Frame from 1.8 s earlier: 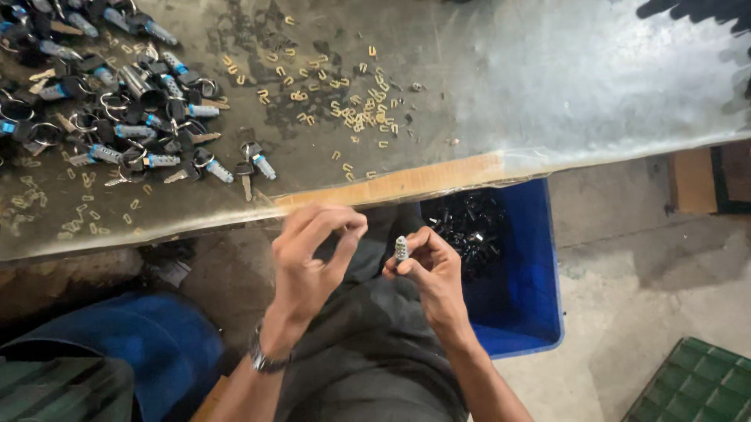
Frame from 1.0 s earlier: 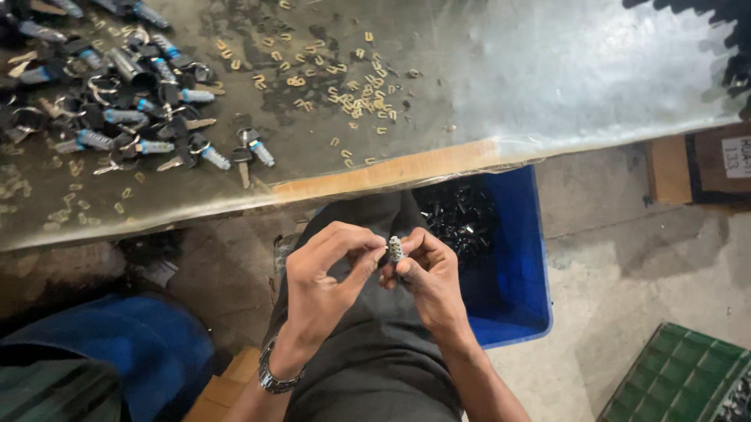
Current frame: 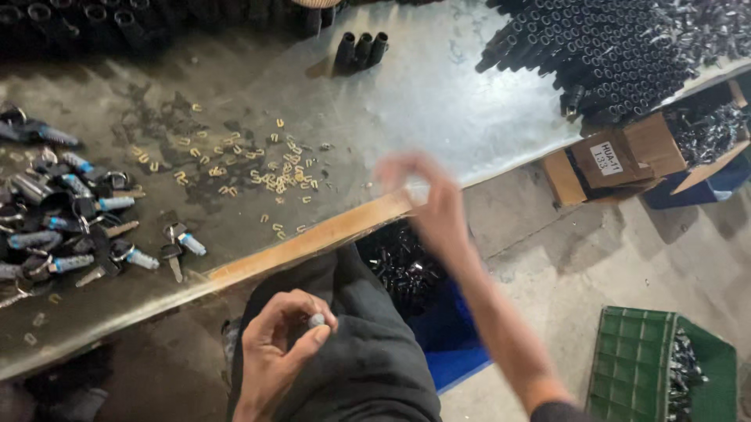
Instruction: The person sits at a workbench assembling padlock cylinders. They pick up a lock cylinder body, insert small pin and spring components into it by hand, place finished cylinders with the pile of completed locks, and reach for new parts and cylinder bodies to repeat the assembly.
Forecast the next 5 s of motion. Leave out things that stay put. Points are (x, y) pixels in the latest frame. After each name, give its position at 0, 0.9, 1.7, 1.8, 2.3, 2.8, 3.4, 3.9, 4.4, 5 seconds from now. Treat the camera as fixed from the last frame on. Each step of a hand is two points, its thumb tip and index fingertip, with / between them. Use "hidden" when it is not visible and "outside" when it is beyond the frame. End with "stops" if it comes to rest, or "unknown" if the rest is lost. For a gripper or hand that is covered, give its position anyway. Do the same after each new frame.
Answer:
silver lock cylinder with keys: (316, 321) (333, 329) (309, 312) (311, 323) (334, 321) (343, 319) (351, 319) (404, 294) (440, 277) hidden
black tubular lock housing: (378, 48) (376, 53) (351, 301) (337, 310) (342, 313) (347, 314) (354, 314) (347, 333) (448, 274) hidden
left hand: (328, 331)/(320, 319) (342, 340)/(336, 327) (303, 332)/(311, 306) (304, 339)/(314, 326) (325, 337)/(315, 329) (336, 333)/(337, 339) (341, 333)/(337, 328) (352, 357)/(348, 348) (380, 338)/(370, 324) (359, 349)/(364, 337)
right hand: (391, 186)/(388, 167) (378, 63)/(388, 40) (384, 276)/(370, 275) (370, 289)/(361, 293) (360, 291)/(366, 300) (368, 284)/(369, 299) (378, 281)/(379, 296) (368, 292)/(377, 305) (454, 252)/(454, 260) (429, 241)/(427, 241)

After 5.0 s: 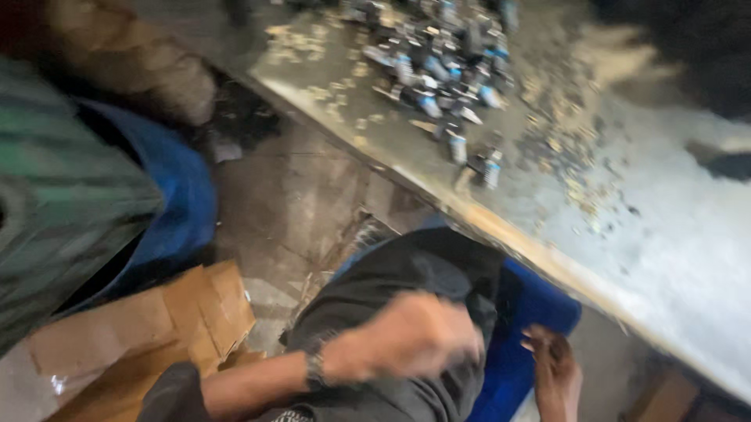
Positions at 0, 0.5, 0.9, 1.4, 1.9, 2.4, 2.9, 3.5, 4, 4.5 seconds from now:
silver lock cylinder with keys: (492, 171) (501, 178) (481, 313) (484, 354) (487, 320) (466, 314) (470, 316) (473, 307) (472, 307) (482, 311)
left hand: (454, 351)/(469, 350) (489, 177)/(505, 169) (517, 297)/(542, 269) (468, 264)/(476, 263) (433, 259)/(439, 251) (432, 274)/(431, 269) (456, 308)/(461, 302) (463, 296)/(469, 289) (465, 296)/(472, 288) (467, 302)/(472, 295)
right hand: (540, 335)/(534, 330) (464, 313)/(478, 295) (454, 303)/(437, 293) (459, 333)/(447, 324) (467, 321)/(469, 305) (451, 318)/(459, 307) (457, 324)/(464, 314) (470, 315)/(458, 302) (472, 316)/(456, 306) (468, 317)/(456, 308)

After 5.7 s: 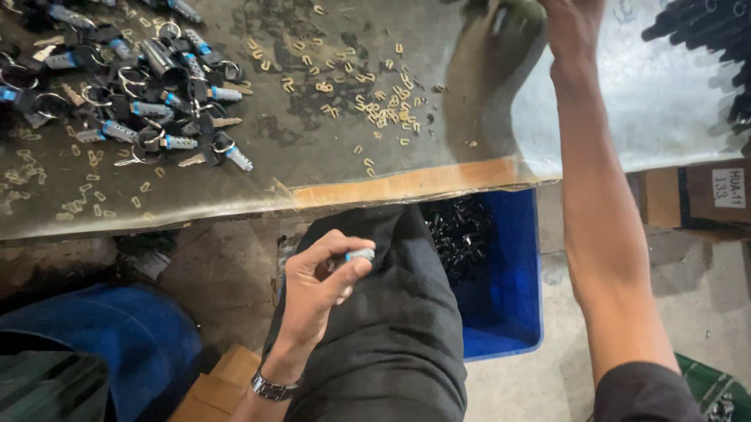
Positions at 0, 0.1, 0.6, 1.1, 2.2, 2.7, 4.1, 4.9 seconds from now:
silver lock cylinder with keys: (360, 254) (356, 239) (357, 235) (384, 266) (483, 273) hidden hidden hidden
black tubular lock housing: hidden outside (459, 258) (433, 274) (498, 273) hidden hidden hidden
left hand: (365, 263)/(369, 247) (354, 250)/(367, 234) (353, 255)/(369, 252) (380, 282)/(391, 285) (372, 267)/(365, 245) outside outside/(620, 1) (646, 4)/(636, 9)
right hand: outside outside (492, 242)/(468, 240) (456, 252)/(441, 257) (496, 258)/(496, 262) (487, 221)/(483, 213) (735, 205)/(722, 185) (693, 117)/(716, 130)

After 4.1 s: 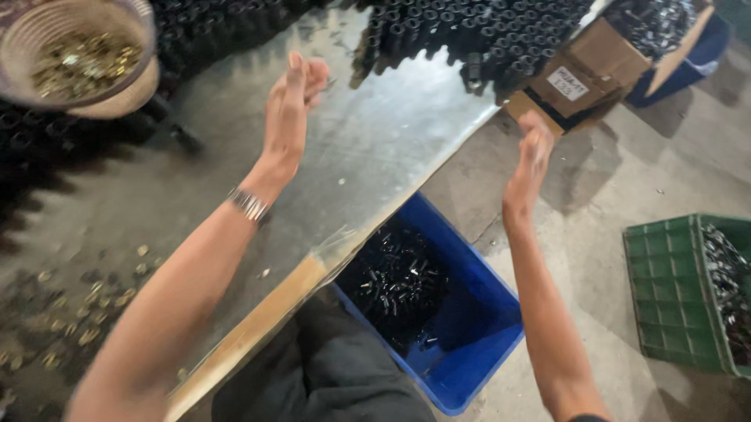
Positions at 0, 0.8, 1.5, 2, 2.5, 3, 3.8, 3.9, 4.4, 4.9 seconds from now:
black tubular lock housing: (473, 74) (480, 74) (458, 99) (345, 319) (327, 364) (330, 367) (326, 363) (327, 360) (323, 353) (308, 356)
small silver metal insert: hidden hidden (371, 126) (370, 299) (351, 344) (350, 350) (341, 341) (340, 340) (335, 335) (325, 334)
left hand: (297, 56)/(327, 67) (352, 52)/(352, 56) (386, 117)/(384, 107) (368, 318)/(351, 289) (354, 368)/(335, 336) (358, 374)/(341, 338) (342, 367)/(342, 341) (342, 367)/(337, 343) (341, 361)/(322, 340) (316, 366)/(293, 349)
right hand: (537, 135)/(524, 121) (467, 86)/(490, 83) (462, 114)/(472, 100) (376, 303)/(360, 288) (361, 345)/(340, 329) (358, 352)/(336, 338) (350, 367)/(325, 337) (344, 366)/(331, 332) (336, 351)/(329, 334) (327, 348)/(316, 337)

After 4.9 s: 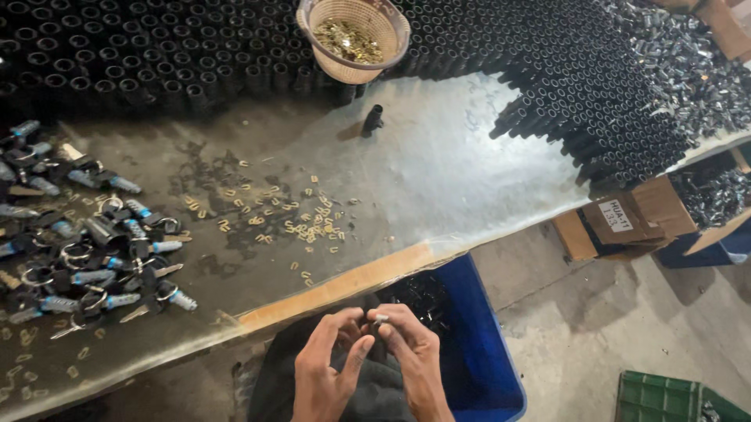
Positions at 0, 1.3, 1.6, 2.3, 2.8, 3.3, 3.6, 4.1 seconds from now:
silver lock cylinder with keys: (182, 300) (182, 300) (182, 300) (182, 300) (182, 300) (182, 300) (182, 300) (250, 255)
black tubular lock housing: (368, 327) (330, 363) (336, 360) (378, 342) (398, 322) (378, 239) stops
small silver metal insert: (381, 318) (305, 367) (319, 362) hidden hidden hidden hidden hidden
left hand: (370, 340)/(357, 316) (307, 381)/(302, 357) (322, 372)/(314, 347) (333, 358)/(325, 316) (266, 312)/(258, 284) (282, 327)/(279, 322) (212, 376)/(207, 360) (231, 372)/(227, 361)
right hand: (379, 331)/(372, 317) (320, 385)/(327, 352) (330, 381)/(336, 346) (367, 357)/(375, 333) (372, 322)/(386, 301) (366, 249)/(389, 224) (221, 324)/(230, 292) (247, 272)/(257, 249)

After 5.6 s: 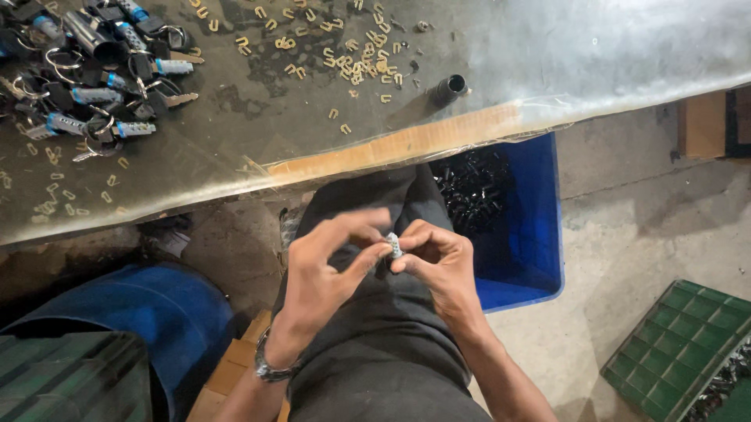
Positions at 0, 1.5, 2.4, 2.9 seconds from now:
silver lock cylinder with keys: (394, 245) (396, 239) (418, 259) (434, 263)
black tubular lock housing: (447, 90) (441, 250) (438, 258) (446, 262)
left hand: (384, 250)/(382, 235) (384, 250)/(397, 266) (401, 265)/(396, 262) (424, 277)/(422, 251)
right hand: (391, 264)/(399, 252) (466, 228)/(455, 235) (452, 231)/(455, 245) (452, 234)/(452, 250)

